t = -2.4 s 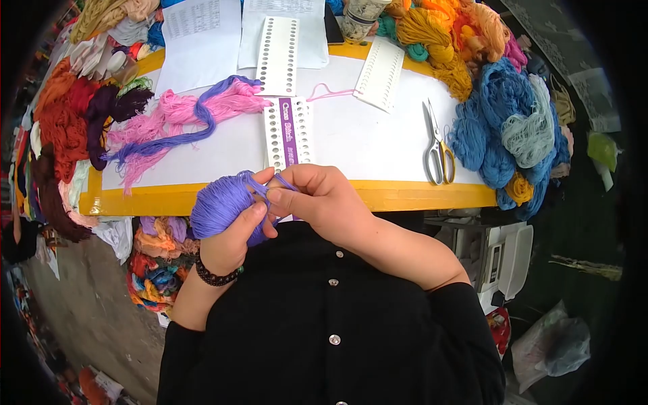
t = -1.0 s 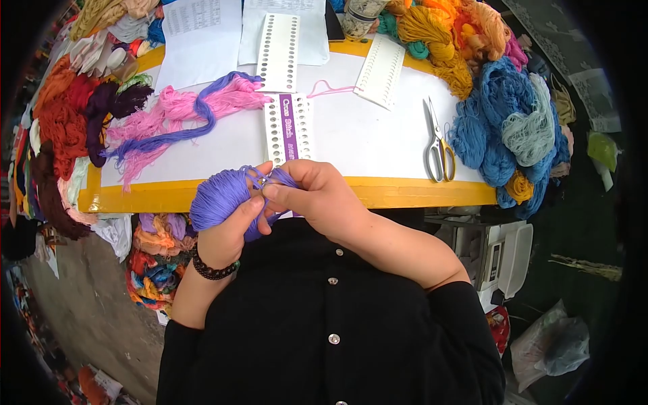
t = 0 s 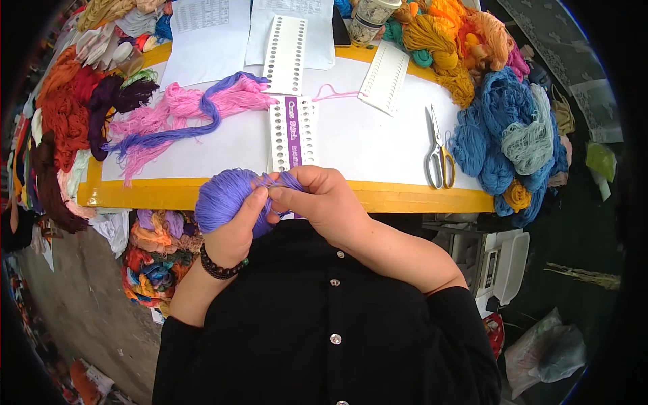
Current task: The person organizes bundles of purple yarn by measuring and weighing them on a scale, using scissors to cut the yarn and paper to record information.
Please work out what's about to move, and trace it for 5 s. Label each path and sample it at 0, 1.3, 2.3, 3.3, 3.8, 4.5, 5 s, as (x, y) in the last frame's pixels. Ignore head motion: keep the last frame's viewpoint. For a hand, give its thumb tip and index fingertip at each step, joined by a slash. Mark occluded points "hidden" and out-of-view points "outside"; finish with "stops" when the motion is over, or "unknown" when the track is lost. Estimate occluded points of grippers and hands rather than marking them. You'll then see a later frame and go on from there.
large purple yarn skein: (226, 197) (233, 199) (243, 196) (240, 199) (236, 200) (174, 228) (149, 255)
bunch of purple yarn strands: hidden hidden hidden hidden hidden (362, 176) (456, 146)
left hand: (261, 189)/(271, 180) (270, 201)/(278, 170) (282, 201)/(285, 162) (279, 203)/(284, 171) (273, 197)/(278, 172) (98, 220)/(97, 201) (92, 264)/(90, 259)
right hand: (275, 192)/(270, 199) (278, 192)/(274, 199) (277, 186)/(275, 192) (283, 189)/(279, 196) (280, 194)/(277, 202) (420, 167)/(416, 165) (543, 108)/(542, 107)

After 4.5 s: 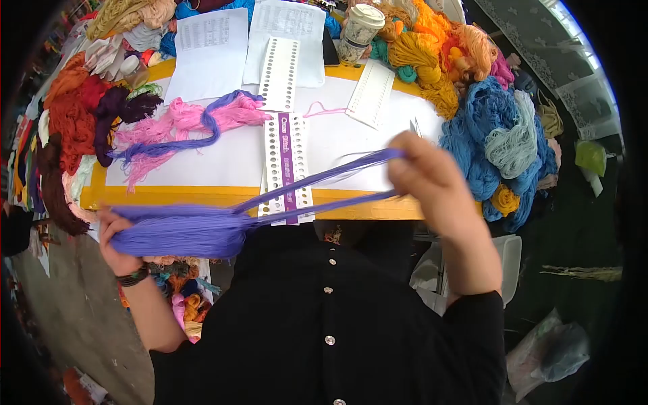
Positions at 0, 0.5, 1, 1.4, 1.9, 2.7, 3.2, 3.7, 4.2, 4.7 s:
large purple yarn skein: (174, 231) (147, 263) (167, 220) (228, 204) (231, 165) (237, 168) (233, 155) (234, 161) (241, 147) (235, 154)
bunch of purple yarn strands: (339, 174) (439, 155) (352, 160) (346, 142) (351, 155) (351, 155) (352, 150) (357, 150) (359, 148) (286, 124)
white and purple thread organizer card: (287, 167) (287, 167) (287, 167) (287, 167) (285, 165) (286, 175) (284, 169) (284, 169) (286, 166) (280, 150)
left hand: (104, 218)/(103, 200) (91, 268)/(89, 262) (201, 202)/(229, 193) (271, 198)/(268, 198) (256, 117)/(263, 124) (261, 135)/(261, 138) (246, 117)/(245, 110) (242, 119)/(243, 112) (273, 129)/(275, 110) (242, 111)/(247, 102)
right hand: (389, 164)/(386, 163) (521, 110)/(521, 109) (274, 230)/(268, 220) (284, 196)/(280, 195) (276, 120)/(279, 125) (266, 121)/(271, 135) (276, 126)/(276, 129) (283, 125)/(280, 125) (289, 119)/(285, 119) (299, 106)/(279, 93)

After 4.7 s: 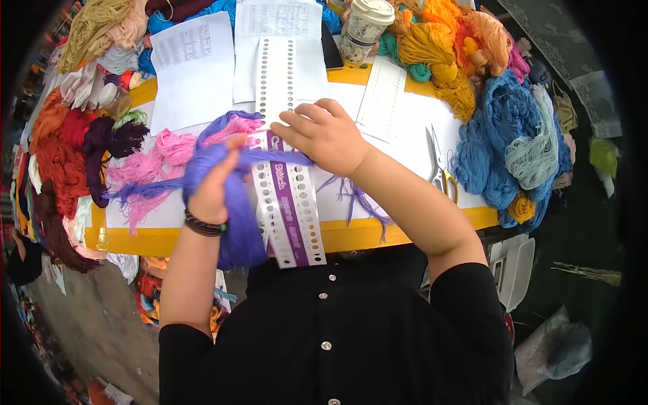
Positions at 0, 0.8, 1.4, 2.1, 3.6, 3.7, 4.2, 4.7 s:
large purple yarn skein: (235, 202) (154, 239) (196, 253) (219, 269) (212, 266) (216, 266) (216, 262) (223, 266)
bunch of purple yarn strands: (289, 158) (170, 178) (167, 169) stops
white and purple thread organizer card: (286, 198) (281, 80) (275, 92) stops
left hand: (235, 152)/(240, 136) (105, 202)/(107, 187) (228, 252)/(230, 213) (256, 268)/(260, 234) (243, 263)/(250, 232) (249, 264)/(254, 230) (241, 265)/(254, 227) (258, 269)/(257, 226)
right hand: (302, 139)/(276, 126) (294, 138)/(301, 143) (227, 252)/(226, 243) (259, 266)/(254, 265) (266, 239)/(265, 245) (262, 243)/(265, 250) (256, 243)/(260, 266) (259, 261)/(259, 264)

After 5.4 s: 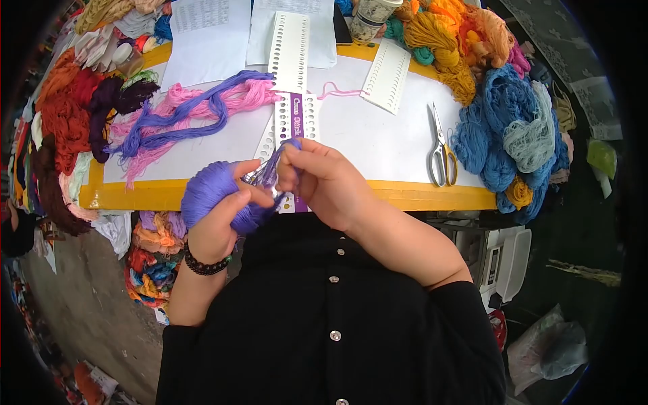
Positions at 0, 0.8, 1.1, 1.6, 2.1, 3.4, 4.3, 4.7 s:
large purple yarn skein: (213, 192) (215, 196) (216, 197) (217, 198) (210, 195) (222, 198) (155, 240) (143, 255)
bunch of purple yarn strands: hidden hidden hidden hidden hidden hidden (420, 117) (403, 139)
left hand: (244, 193)/(255, 161) (255, 197)/(260, 168) (253, 196)/(259, 170) (254, 198)/(262, 171) (236, 191)/(246, 170) (259, 200)/(267, 166) (92, 261)/(90, 255) (143, 218)/(145, 204)
right hand: (286, 155)/(276, 160) (264, 183)/(248, 181) (265, 183)/(253, 183) (263, 190)/(254, 193) (290, 151)/(285, 161) (266, 190)/(267, 199) (534, 93)/(530, 86) (344, 171)/(335, 160)

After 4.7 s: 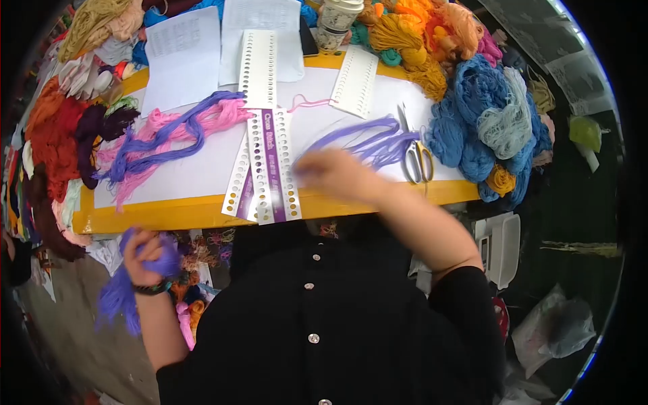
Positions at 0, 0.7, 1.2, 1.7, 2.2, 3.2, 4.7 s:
large purple yarn skein: (137, 273) (207, 216) (218, 168) (227, 173) (210, 173) (210, 168) (194, 168)
bunch of purple yarn strands: (367, 142) (339, 153) (332, 169) (329, 168) (330, 161) (333, 155) (170, 153)
white and purple thread organizer card: (271, 165) (271, 165) (275, 170) (277, 177) (273, 181) (272, 177) (278, 176)
left hand: (133, 239)/(135, 226) (240, 211)/(246, 206) (240, 117)/(247, 123) (252, 125)/(255, 129) (225, 139)/(221, 134) (220, 123)/(218, 120) (233, 157)/(232, 130)
right hand: (312, 179)/(304, 170) (291, 147)/(279, 162) (260, 120)/(263, 124) (262, 120)/(261, 131) (255, 126)/(258, 132) (255, 134)/(261, 132) (243, 143)/(233, 144)

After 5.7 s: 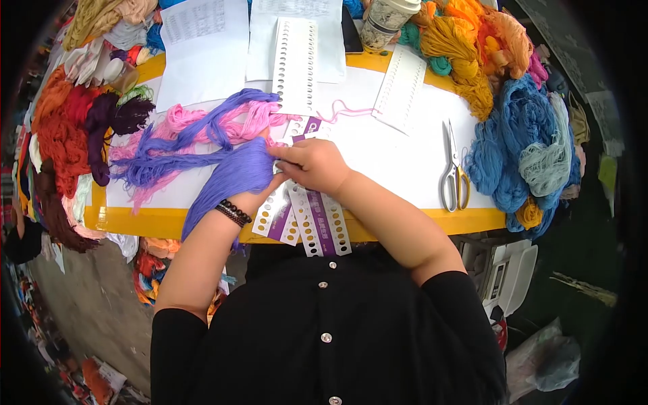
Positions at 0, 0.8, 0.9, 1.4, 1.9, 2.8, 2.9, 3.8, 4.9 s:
large purple yarn skein: (231, 179) (227, 182) (225, 184) (184, 234) (213, 257) (221, 257) (219, 257) (229, 254) (220, 251)
bunch of purple yarn strands: (187, 162) (177, 166) stops
white and purple thread organizer card: (317, 200) (314, 195) (315, 196) (295, 77) stops
left hand: (287, 174)/(268, 129) (260, 156)/(261, 153) (257, 162)/(254, 154) (181, 219)/(190, 201) (249, 262)/(251, 220) (255, 257)/(261, 224) (252, 255)/(259, 226) (268, 257)/(269, 219) (241, 247)/(252, 220)
right hand: (282, 165)/(274, 152) (335, 150)/(316, 134) (324, 142)/(310, 132) (261, 171)/(267, 162) (250, 251)/(252, 255) (264, 253)/(262, 252) (266, 253)/(262, 253) (261, 243)/(258, 245) (283, 219)/(272, 228)

